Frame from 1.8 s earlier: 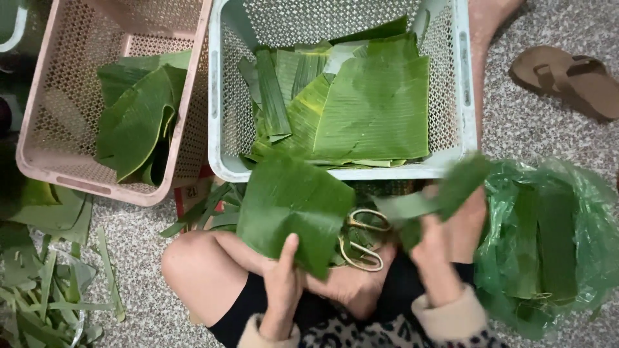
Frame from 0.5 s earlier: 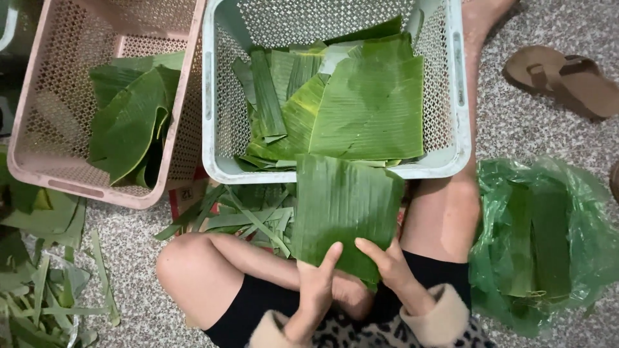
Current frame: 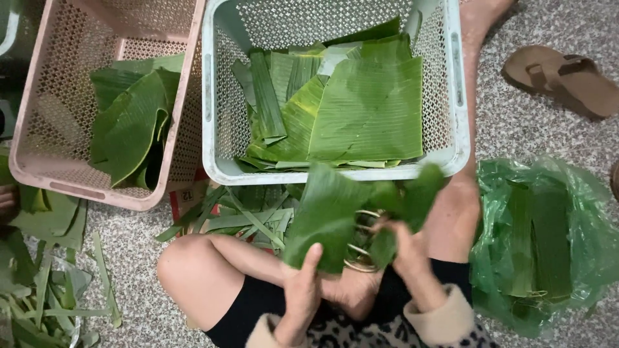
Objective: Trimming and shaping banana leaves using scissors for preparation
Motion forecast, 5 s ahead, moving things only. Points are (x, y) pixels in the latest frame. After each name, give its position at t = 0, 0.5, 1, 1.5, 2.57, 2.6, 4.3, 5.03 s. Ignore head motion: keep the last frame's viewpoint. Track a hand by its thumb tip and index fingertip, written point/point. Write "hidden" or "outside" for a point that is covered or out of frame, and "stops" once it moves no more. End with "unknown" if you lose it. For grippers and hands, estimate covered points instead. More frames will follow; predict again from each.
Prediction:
bundle of banana leaf strips: (408, 211) (385, 223) (385, 223) (360, 228) (409, 208) (409, 207) (414, 182) (427, 180)
dark green banana leaf piece: (324, 217) (353, 214) (348, 221) hidden hidden hidden hidden hidden
long bright green banana leaf: (298, 118) (298, 118) (298, 118) (298, 118) (304, 105) (302, 106) (286, 220) (255, 171)
left hand: (320, 251)/(312, 228) (340, 255)/(337, 239) (335, 255)/(337, 246) (343, 259)/(352, 252) (301, 136)/(289, 115) (300, 134)/(287, 109) outside (251, 231)/(265, 215)
right hand: (390, 226)/(386, 222) (361, 246)/(358, 231) (365, 242)/(365, 228) (357, 248)/(352, 229) (383, 216)/(378, 206) (383, 215)/(378, 206) (437, 170)/(393, 164) (390, 190)/(393, 177)

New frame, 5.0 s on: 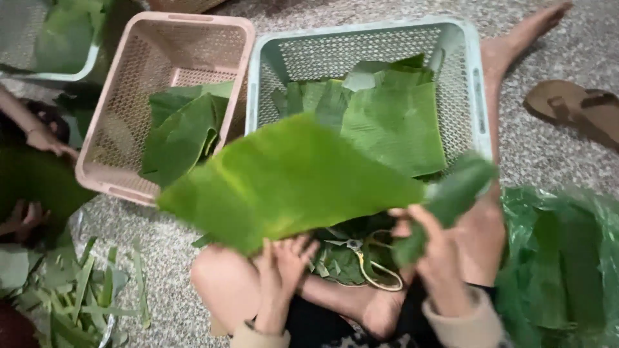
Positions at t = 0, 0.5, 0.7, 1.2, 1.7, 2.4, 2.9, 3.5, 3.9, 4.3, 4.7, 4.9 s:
bundle of banana leaf strips: (447, 205) (541, 217) (525, 221) (407, 248) (437, 246) (445, 255) (443, 253) (443, 213) (452, 227) (453, 229) (447, 243) (441, 267)
long bright green banana leaf: (285, 184) (363, 177) (352, 184) (275, 203) (281, 202) (289, 201) (290, 190) (293, 188) (306, 185) (302, 183) (291, 186) (253, 185)
left hand: (274, 240)/(288, 227) (243, 231)/(244, 223) (205, 230)/(209, 220) (315, 244)/(325, 241) (340, 258)/(333, 236) (361, 247)/(363, 244) (365, 226)/(370, 233) (335, 195)/(329, 172) (344, 190)/(341, 178) (339, 181)/(336, 167) stops
right hand: (410, 212)/(414, 200) (502, 212)/(497, 203) (474, 223)/(482, 208) (377, 256)/(377, 247) (393, 257)/(393, 247) (405, 259)/(408, 246) (404, 256)/(414, 233) (413, 213)/(415, 207) (419, 228)/(421, 222) (416, 232)/(422, 222) (415, 244)/(416, 239) (407, 257)/(410, 251)

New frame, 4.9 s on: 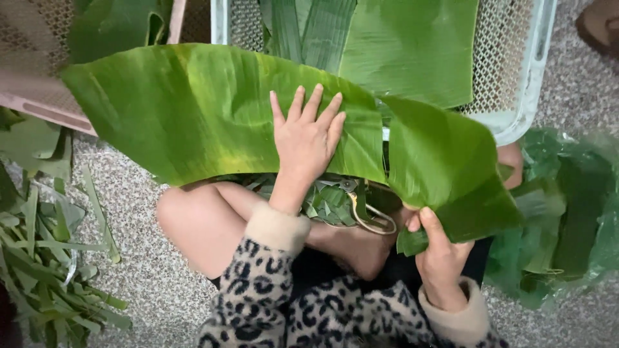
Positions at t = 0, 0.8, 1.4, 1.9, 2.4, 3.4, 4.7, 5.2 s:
bundle of banana leaf strips: (469, 220) (497, 257) (467, 163) (521, 123) (525, 191) (476, 186) hidden hidden
long bright green banana leaf: (237, 116) (235, 118) (249, 126) (269, 50) (324, 94) (303, 131) stops
small tapered banana leaf end piece: (440, 155) (450, 177) (407, 123) (462, 75) (496, 134) (400, 185) hidden hidden
light blue plastic basket: (379, 43) (379, 43) (379, 43) outside outside stops
left hand: (343, 115)/(339, 97) (317, 104)/(313, 74) (277, 138)/(236, 105) (296, 96)/(269, 59) (243, 124)/(198, 109) (337, 141)/(332, 115) (270, 120)/(249, 105) (273, 132)/(242, 125)
right hand: (428, 208)/(433, 202) (429, 251)/(439, 239) (417, 170)/(420, 161) (478, 133)/(485, 128) (493, 192)/(495, 185) (442, 200)/(437, 202) unknown

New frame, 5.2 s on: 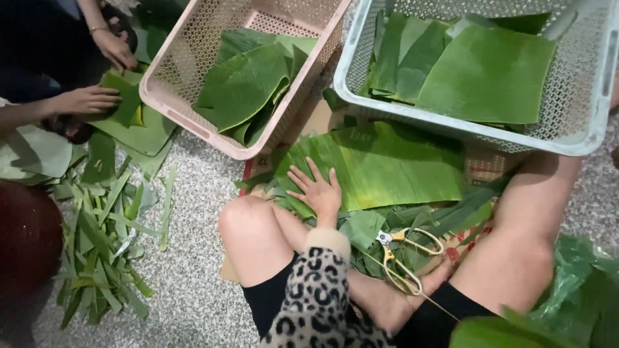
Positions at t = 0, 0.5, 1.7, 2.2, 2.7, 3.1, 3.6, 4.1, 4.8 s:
bundle of banana leaf strips: hidden hidden hidden (516, 245) (495, 239) (475, 250) (504, 234) (493, 248) (538, 266)
long bright green banana leaf: (368, 169) (398, 186) (398, 186) (398, 186) (376, 168) (381, 184) (374, 200) (371, 199) (342, 188)
small tapered banana leaf end piece: hidden (552, 291) (285, 181) outside (437, 72) stops
left hand: (333, 171)/(309, 159) (377, 186)/(381, 172) (275, 199)/(289, 194) (400, 32)/(392, 46) (417, 200)/(405, 172) (407, 212)/(430, 188) (396, 257)/(394, 228) (421, 264)/(417, 272) (366, 217)/(371, 216)

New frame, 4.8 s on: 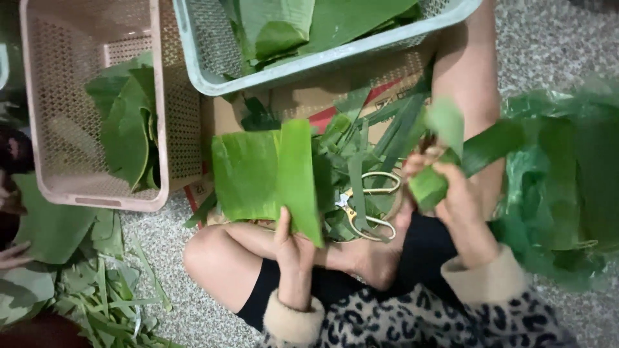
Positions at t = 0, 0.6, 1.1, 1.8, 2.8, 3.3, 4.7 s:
bundle of banana leaf strips: (459, 162) (407, 171) (421, 169) (398, 171) (449, 145) (409, 171) (394, 181)
long bright green banana leaf: (268, 179) (312, 175) (336, 164) (312, 177) (286, 186) (331, 182) (326, 190)
left hand: (284, 205)/(293, 197) (345, 210)/(334, 199) (334, 260)/(326, 241) (319, 214)/(340, 202) (259, 215)/(258, 207) (331, 220)/(331, 204) (360, 233)/(343, 211)
right hand: (430, 164)/(426, 157) (360, 206)/(371, 181) (393, 189)/(395, 173) (389, 187)/(375, 188) (414, 179)/(415, 165) (383, 205)/(375, 191) (386, 203)/(373, 189)

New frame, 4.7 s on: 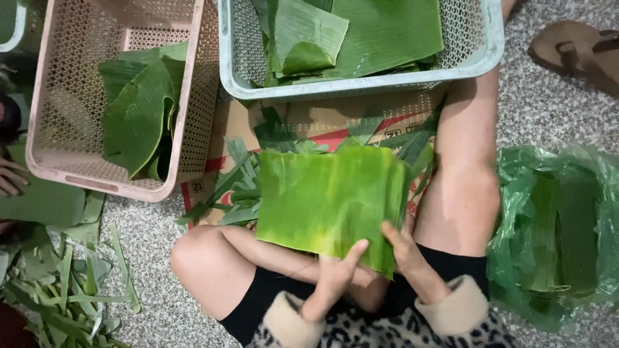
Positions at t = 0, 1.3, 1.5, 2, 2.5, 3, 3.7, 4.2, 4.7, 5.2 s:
bundle of banana leaf strips: (399, 205) (409, 205) (425, 195) (402, 208) (398, 210) (396, 211) (455, 196) (409, 204) (456, 191) (408, 207)
long bright green banana leaf: (327, 203) (348, 202) (314, 203) (353, 208) (344, 205) (350, 201) (286, 202) (360, 208) (295, 221) (368, 211)
left hand: (363, 247)/(348, 223) (337, 232)/(334, 217) (302, 227)/(304, 215) (353, 245)/(340, 223) (325, 234)/(304, 224) (346, 242)/(342, 230) (275, 226)/(277, 209) (345, 240)/(338, 221) (279, 228)/(282, 211) (344, 237)/(349, 232)
right hand: (388, 224)/(377, 209) (376, 232)/(378, 212) (404, 217)/(398, 204) (371, 233)/(370, 214) (386, 232)/(383, 213) (380, 228)/(370, 214) (426, 208)/(426, 196) (375, 233)/(376, 209) (420, 203)/(427, 189) (376, 232)/(378, 209)

